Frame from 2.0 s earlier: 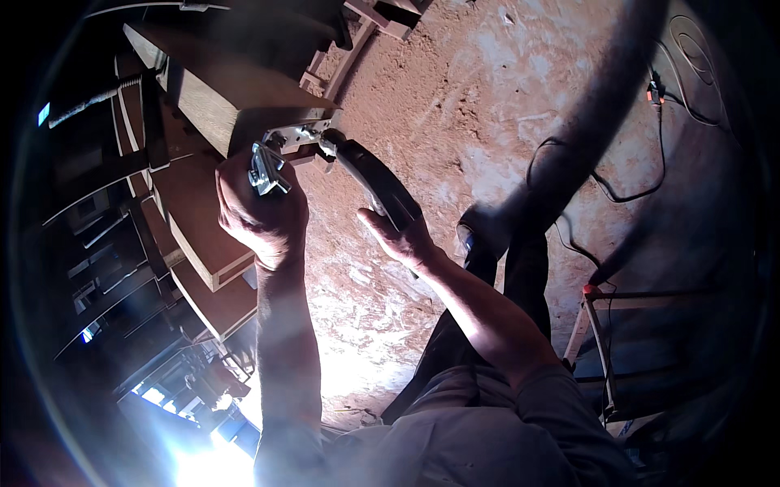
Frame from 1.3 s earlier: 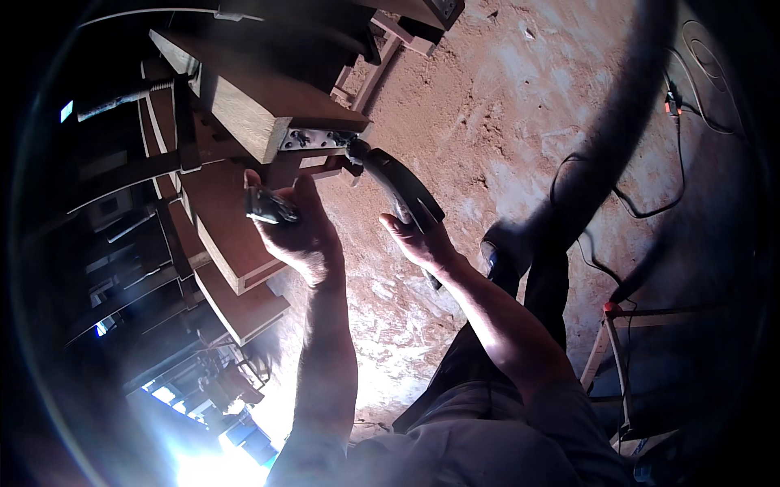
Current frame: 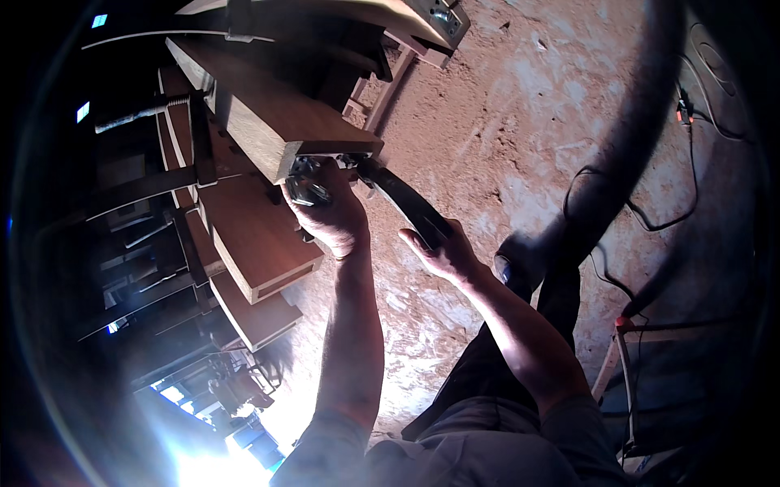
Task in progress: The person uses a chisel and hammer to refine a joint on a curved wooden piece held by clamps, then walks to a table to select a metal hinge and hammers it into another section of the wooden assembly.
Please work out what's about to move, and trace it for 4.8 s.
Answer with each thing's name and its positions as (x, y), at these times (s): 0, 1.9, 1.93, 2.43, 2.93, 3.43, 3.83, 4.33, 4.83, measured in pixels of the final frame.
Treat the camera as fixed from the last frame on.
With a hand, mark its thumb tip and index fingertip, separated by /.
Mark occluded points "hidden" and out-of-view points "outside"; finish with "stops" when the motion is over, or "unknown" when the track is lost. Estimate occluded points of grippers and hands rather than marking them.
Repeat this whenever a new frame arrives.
claw hammer: (402, 198) (397, 203) (396, 204) (439, 210) (411, 205) (404, 201) (413, 209) (414, 213) (404, 222)
bunch of metal hinge plates: (307, 190) (318, 199) (317, 200) (312, 190) (309, 192) (309, 188) (310, 195) (312, 196) (330, 203)
left hand: (328, 160)/(309, 163) (341, 184)/(334, 177) (340, 180)/(332, 175) (337, 162)/(300, 167) (336, 165)/(301, 164) (336, 162)/(304, 164) (334, 166)/(320, 171) (334, 170)/(323, 175) (350, 191)/(330, 178)
right hand: (403, 237)/(413, 231) (393, 224)/(401, 223) (394, 223)/(400, 222) (418, 236)/(425, 231) (400, 231)/(405, 227) (397, 230)/(404, 230) (405, 232)/(410, 229) (401, 221)/(407, 216) (403, 235)/(407, 232)

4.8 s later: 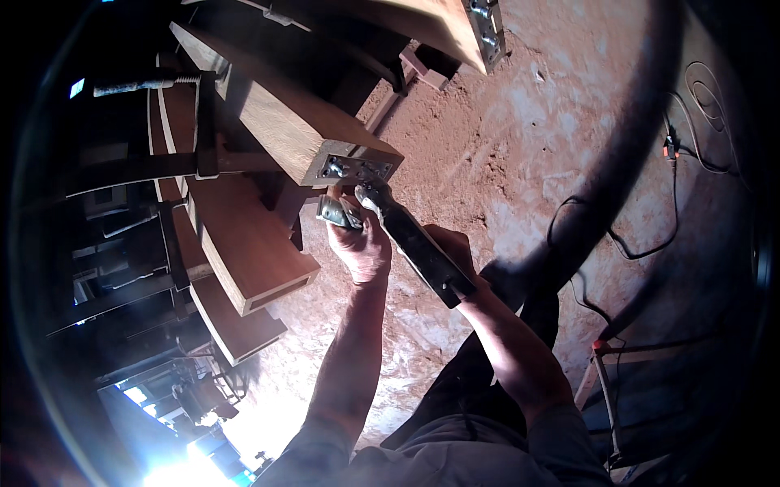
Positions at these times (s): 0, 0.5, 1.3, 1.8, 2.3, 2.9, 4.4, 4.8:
claw hammer: (412, 240) (409, 254) (403, 225) (406, 215) (459, 219) (449, 217) (410, 371) (429, 347)
bunch of metal hinge plates: (339, 213) (345, 277) (359, 311) (361, 320) (362, 319) (366, 324) (354, 378) (341, 363)
metal hinge plate with holes: hidden hidden hidden hidden hidden hidden (369, 432) (356, 414)
left hand: (363, 203)/(341, 187) (372, 269)/(358, 256) (379, 309)/(371, 296) (380, 320)/(371, 306) (383, 322)/(374, 308) (389, 327)/(382, 317) (381, 388)/(388, 369) (357, 386)/(380, 365)
right hand: (410, 254)/(413, 251) (397, 258)/(403, 257) (386, 254)/(393, 247) (387, 241)/(394, 238) (407, 243)/(417, 248) (405, 241)/(415, 251) (423, 418)/(419, 404) (413, 409)/(425, 394)

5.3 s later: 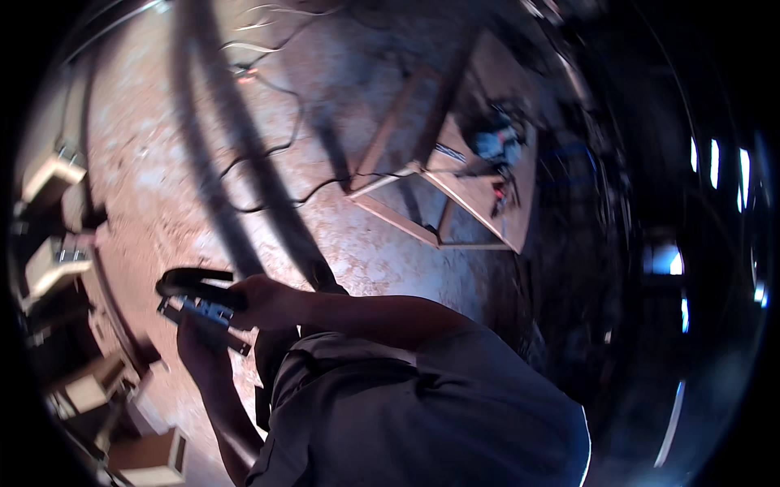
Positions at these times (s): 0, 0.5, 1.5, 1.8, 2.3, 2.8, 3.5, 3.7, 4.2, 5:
claw hammer: (195, 280) (439, 220) (473, 226) (457, 229) (462, 202) (441, 202) (410, 210) (403, 213) (381, 220) (346, 229)
bunch of metal hinge plates: (201, 329) (309, 303) (440, 216) (438, 220) (438, 216) (417, 223) (397, 243) (386, 250) (355, 257) (317, 299)
metal hinge plate with pins: hidden hidden (454, 225) (455, 240) (455, 228) (440, 231) (414, 240) (409, 250) (396, 260) (361, 268)
metal hinge plate with holes: (207, 309) (436, 216) (481, 201) stops
left hand: (194, 316)/(198, 301) (304, 282)/(307, 275) (453, 217)/(448, 209) (453, 222)/(451, 218) (457, 225)/(453, 218) (436, 224)/(434, 225) (416, 238)/(412, 241) (407, 245)/(401, 247) (382, 248)/(373, 250) (333, 290)/(337, 280)
right hand: (237, 319)/(232, 314) (425, 232)/(423, 235) (466, 247)/(467, 249) (458, 256)/(457, 246) (460, 246)/(456, 242) (448, 249)/(446, 246) (429, 259)/(425, 252) (423, 261)/(418, 255) (409, 267)/(404, 263) (387, 281)/(375, 275)

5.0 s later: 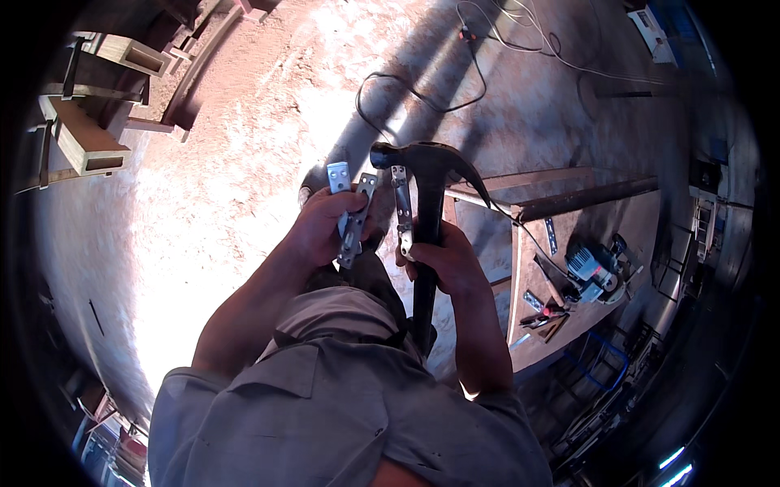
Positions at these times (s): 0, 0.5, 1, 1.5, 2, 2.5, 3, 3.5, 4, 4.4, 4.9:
claw hammer: (430, 167) (349, 105) (267, 80) (308, 47) (313, 44) (313, 91) (331, 97) (317, 92) (278, 91) (239, 90) (187, 105)
bunch of metal hinge plates: (340, 185) (282, 132) (210, 128) (125, 123) (120, 113) (118, 113) (126, 103) (136, 94) (135, 86) stops
metal hinge plate with pins: (402, 211) (327, 160) (239, 133) (153, 97) (145, 94) (144, 98) (142, 83) (151, 75) stops
left hand: (360, 194)/(373, 192) (311, 148)/(314, 150) (231, 126)/(232, 128) (145, 106)/(141, 107) (134, 99)/(128, 102) (132, 103)/(121, 102) (134, 91)/(126, 92) (139, 87)/(131, 83) (139, 82)/(130, 80) stops
right hand: (409, 247)/(405, 232) (343, 194)/(339, 186) (270, 138)/(272, 135) (315, 82)/(323, 86) (314, 70)/(325, 73) (321, 109)/(333, 111) (339, 122)/(350, 127) (326, 115)/(339, 117) (288, 107)/(295, 101) (256, 97)/(262, 90) (220, 86)/(220, 71)

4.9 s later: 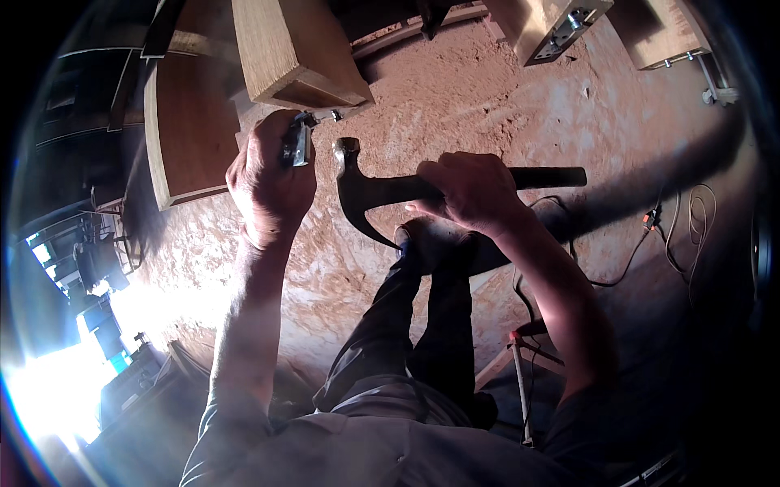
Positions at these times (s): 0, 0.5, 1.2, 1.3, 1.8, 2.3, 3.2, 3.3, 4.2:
claw hammer: (363, 192) (366, 163) (371, 162) (373, 163) (377, 162) (394, 158) (430, 106) (426, 102) (395, 81)
bunch of metal hinge plates: (299, 142) (299, 138) (279, 158) (284, 163) (291, 124) (282, 119) (276, 74) (276, 75) (281, 80)
metal hinge plate with pins: (327, 114) (323, 111) (319, 114) (321, 117) (311, 97) (313, 88) (322, 65) stops
left hand: (300, 132)/(293, 115) (299, 125)/(293, 107) (299, 132)/(277, 112) (316, 136)/(279, 117) (331, 107)/(297, 98) (326, 101)/(278, 82) (324, 77)/(281, 58) stops
right hand: (420, 205)/(434, 181) (423, 169)/(439, 142) (429, 163)/(442, 139) (430, 163)/(443, 139) (434, 146)/(440, 132) (424, 175)/(430, 145) (414, 134)/(414, 114) (414, 134)/(414, 112) (398, 125)/(404, 113)

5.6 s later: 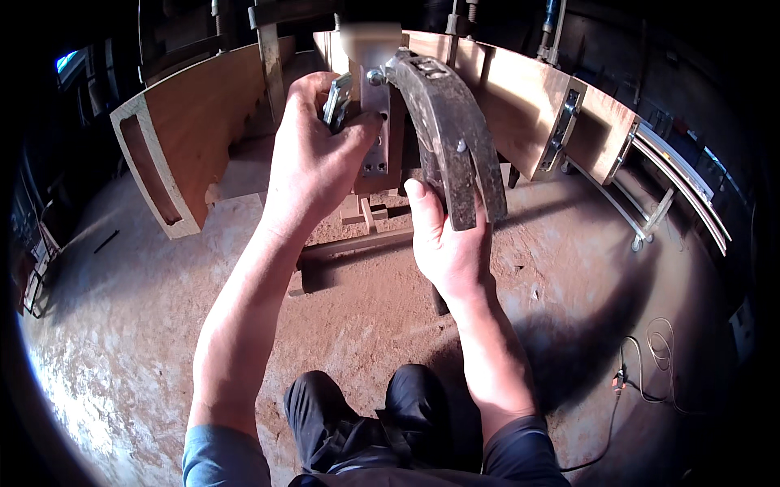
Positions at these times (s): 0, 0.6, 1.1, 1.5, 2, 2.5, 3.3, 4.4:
claw hammer: (441, 110) (503, 156) (446, 137) (478, 177) (471, 209) (433, 245) (412, 212) (393, 176)
bunch of metal hinge plates: (338, 102) (352, 99) (340, 102) (339, 97) (335, 79) (340, 88) (338, 83) (336, 157)
metal hinge plate with pins: (375, 119) (386, 113) (373, 117) (374, 114) (375, 116) (373, 118) (372, 112) (381, 91)
left hand: (371, 118)/(340, 87) (379, 113)/(349, 83) (367, 118)/(338, 87) (370, 117)/(338, 86) (374, 103)/(340, 77) (373, 107)/(332, 85) (368, 108)/(334, 87) (371, 157)/(354, 132)
right hand: (413, 186)/(431, 161) (431, 221)/(450, 193) (422, 210)/(436, 186) (435, 232)/(440, 203) (420, 266)/(441, 230) (416, 282)/(416, 271) (416, 256)/(421, 239) (407, 224)/(414, 206)

